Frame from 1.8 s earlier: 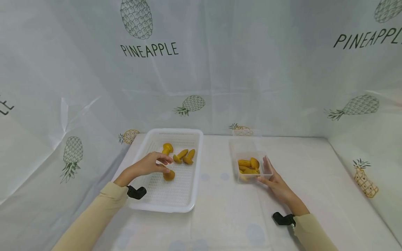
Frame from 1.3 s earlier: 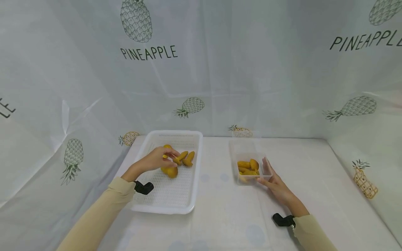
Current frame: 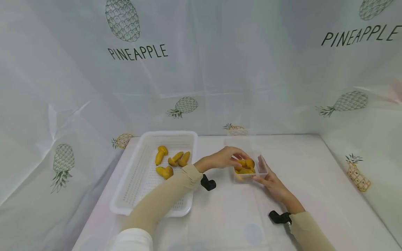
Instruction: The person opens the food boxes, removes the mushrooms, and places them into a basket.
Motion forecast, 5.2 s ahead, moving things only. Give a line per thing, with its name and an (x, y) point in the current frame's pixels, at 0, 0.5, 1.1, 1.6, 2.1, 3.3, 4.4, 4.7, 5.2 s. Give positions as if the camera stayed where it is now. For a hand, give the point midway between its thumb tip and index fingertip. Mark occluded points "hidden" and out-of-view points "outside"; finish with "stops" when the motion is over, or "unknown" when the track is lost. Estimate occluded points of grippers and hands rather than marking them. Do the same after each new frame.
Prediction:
slender yellow toy mushroom: (240, 173) (240, 173) (245, 172) (247, 169) (248, 157) (191, 147) (184, 173) stops
left hand: (247, 164) (254, 173) (255, 175) (257, 167) (255, 152) (193, 139) (180, 155) (185, 150) (209, 146)

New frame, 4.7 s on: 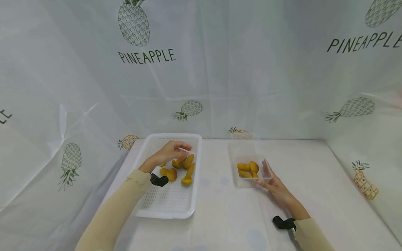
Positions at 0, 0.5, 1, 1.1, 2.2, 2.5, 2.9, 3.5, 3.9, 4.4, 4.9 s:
yellow toy mushroom: (247, 174) (247, 174) (247, 174) (247, 174) (247, 174) (253, 174) (252, 174) (254, 174) (256, 171) (249, 156) (229, 149)
left hand: (190, 152) (214, 148) (246, 161) (251, 164) (261, 181) (262, 181) (262, 181) (264, 178) (264, 169) (252, 152) (232, 141)

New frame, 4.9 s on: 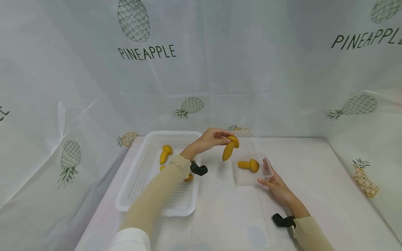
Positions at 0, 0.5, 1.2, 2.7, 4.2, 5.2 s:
yellow toy mushroom: (231, 147) (205, 144) (182, 157) (178, 190) stops
left hand: (234, 139) (206, 136) (183, 150) (203, 154) (264, 168) (261, 170)

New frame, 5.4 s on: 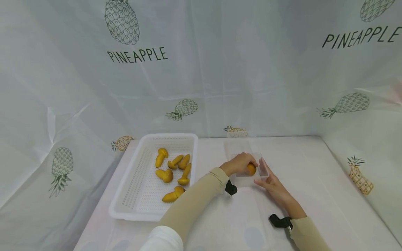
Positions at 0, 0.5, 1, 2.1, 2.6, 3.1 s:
thick yellow toy mushroom: (250, 169) (251, 168) (251, 162) (208, 149) (179, 158) (161, 172)
left hand: (257, 172) (259, 170) (261, 162) (213, 146) (182, 154) (164, 169)

